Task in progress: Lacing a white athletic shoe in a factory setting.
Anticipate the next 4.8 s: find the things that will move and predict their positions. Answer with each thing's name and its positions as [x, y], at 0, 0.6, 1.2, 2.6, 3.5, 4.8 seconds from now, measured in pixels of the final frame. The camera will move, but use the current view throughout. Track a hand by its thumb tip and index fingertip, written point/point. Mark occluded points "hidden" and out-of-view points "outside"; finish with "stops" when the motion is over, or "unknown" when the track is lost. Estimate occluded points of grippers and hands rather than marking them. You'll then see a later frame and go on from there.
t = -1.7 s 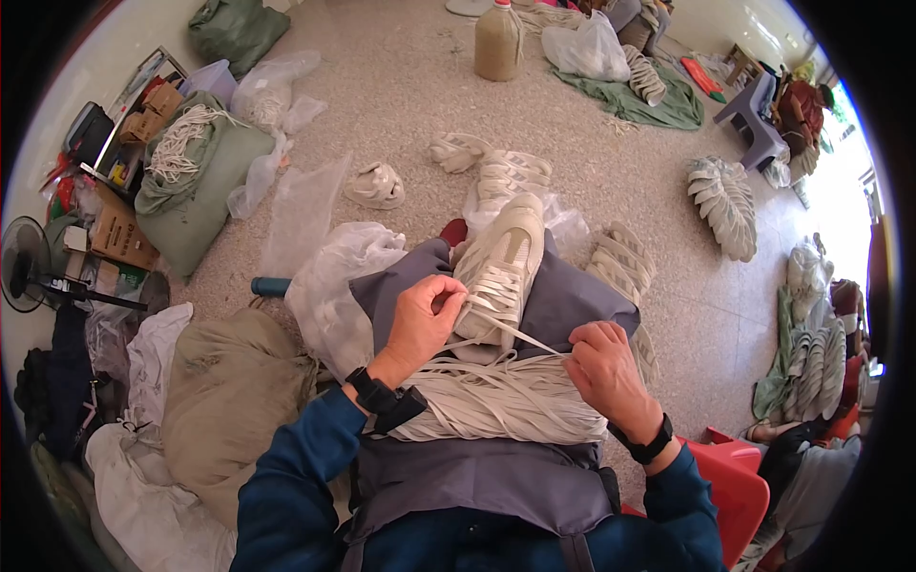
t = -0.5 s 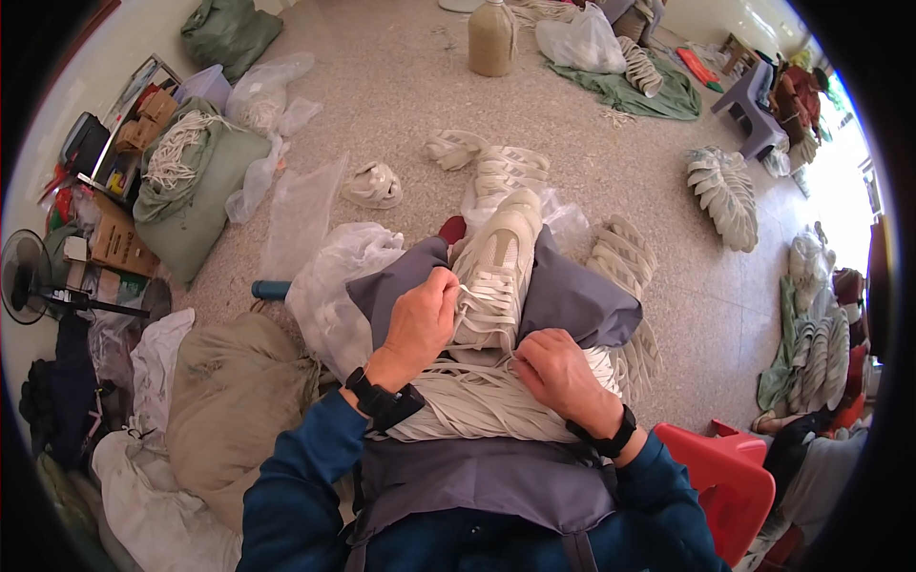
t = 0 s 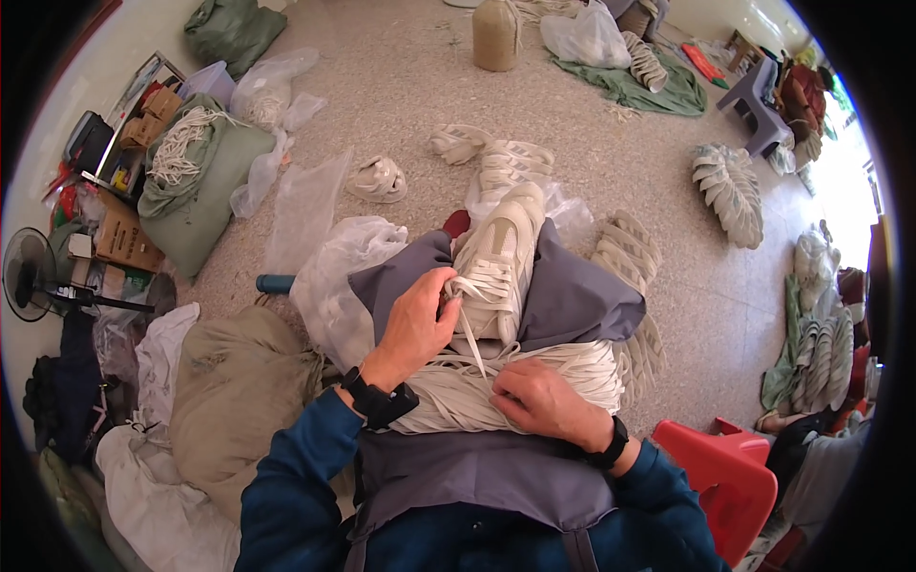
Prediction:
white flat shoelace: [475, 296] [482, 294] [480, 294] [477, 311] [478, 314] [482, 302]
left hand: [458, 303]/[453, 275] [457, 310]/[454, 284] [458, 318]/[452, 305] [443, 362]/[436, 390] [470, 390]/[459, 399] [459, 323]/[462, 317]
right hand: [498, 398]/[503, 391] [513, 314]/[516, 305] [519, 318]/[524, 317] [550, 320]/[540, 311] [491, 338]/[478, 339] [501, 368]/[488, 372]

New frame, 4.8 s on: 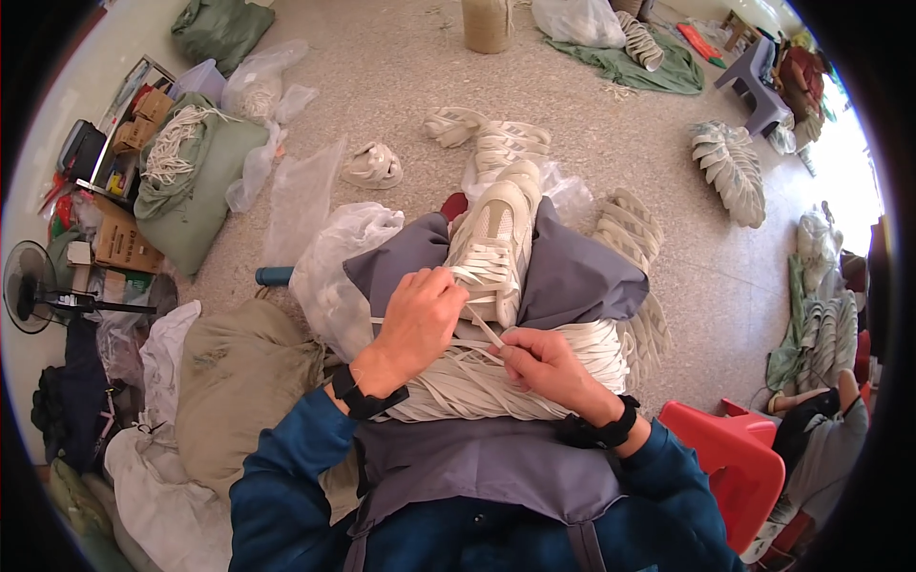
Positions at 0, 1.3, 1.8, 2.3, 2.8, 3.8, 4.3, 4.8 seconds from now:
white flat shoelace: [479, 283] [477, 284] [480, 283] [482, 283] [483, 279] [474, 271] stops
left hand: [457, 305]/[460, 299] [443, 289]/[441, 292] [448, 287]/[447, 293] [450, 289]/[447, 292] [456, 305]/[441, 306] [484, 313]/[487, 301] [484, 298]/[488, 288] [474, 303]/[474, 299]
right hand: [501, 350]/[488, 355] [558, 297]/[550, 301] [553, 297]/[546, 301] [578, 274]/[572, 274] [529, 309]/[527, 305] [514, 303]/[516, 298] [512, 299]/[516, 297] [499, 319]/[506, 308]

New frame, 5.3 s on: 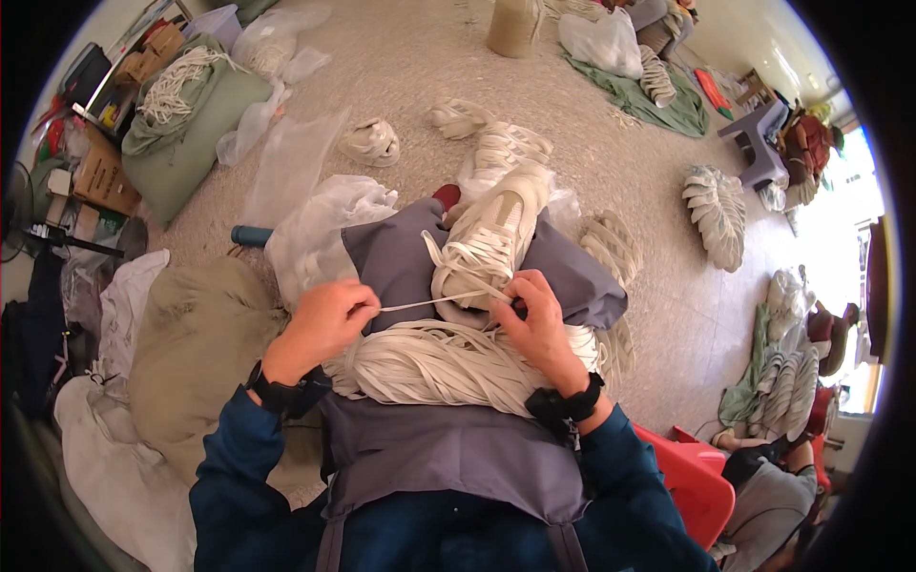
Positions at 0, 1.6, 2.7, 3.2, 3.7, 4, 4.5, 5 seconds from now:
white flat shoelace: [469, 275] [477, 270] [474, 273] [475, 267] [476, 267] [473, 263] [473, 270] [463, 245]
left hand: [374, 310]/[372, 303] [442, 263]/[443, 249] [455, 272]/[443, 270] [442, 258]/[440, 265] [446, 269]/[442, 265] [436, 265]/[440, 262] [442, 273]/[442, 257] [425, 255]/[423, 250]
right hand: [496, 308]/[509, 298] [502, 319]/[506, 315] [508, 343]/[509, 341] [495, 316]/[503, 316] [500, 322]/[502, 316] [513, 311]/[511, 291] [476, 359]/[470, 356] [502, 306]/[514, 275]

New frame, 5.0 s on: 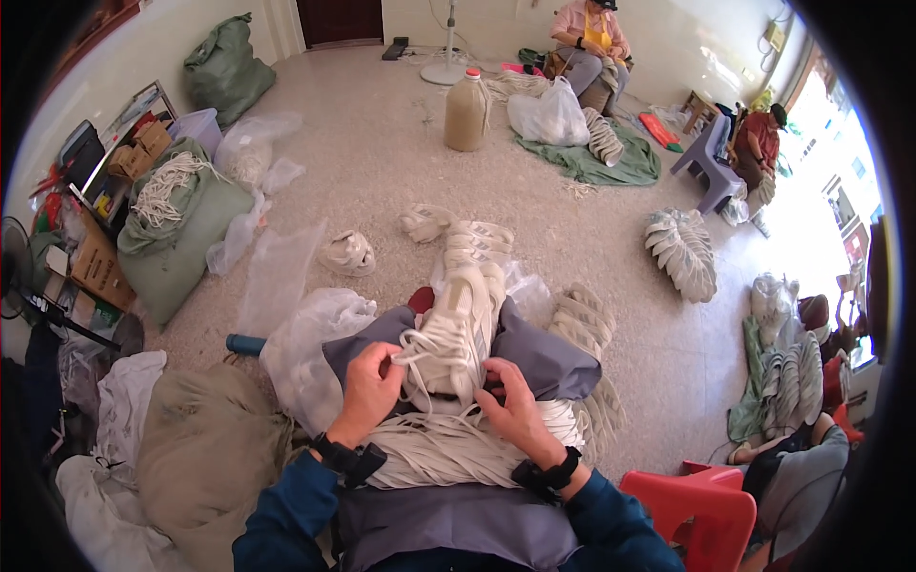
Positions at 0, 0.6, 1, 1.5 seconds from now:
white athletic shoe: [454, 336] [434, 330] [385, 337] [407, 319]
white flat shoelace: [435, 347] [400, 323] [351, 322] [376, 305]
unlaced white athletic shoe: hidden [493, 308] [472, 332] [475, 320]
left hand: [404, 360]/[402, 355] [364, 335]/[369, 333] [323, 340]/[331, 338] [348, 323]/[356, 323]
right hand: [477, 394]/[485, 365] [457, 416]/[446, 397] [474, 397]/[475, 374] [490, 371]/[483, 334]

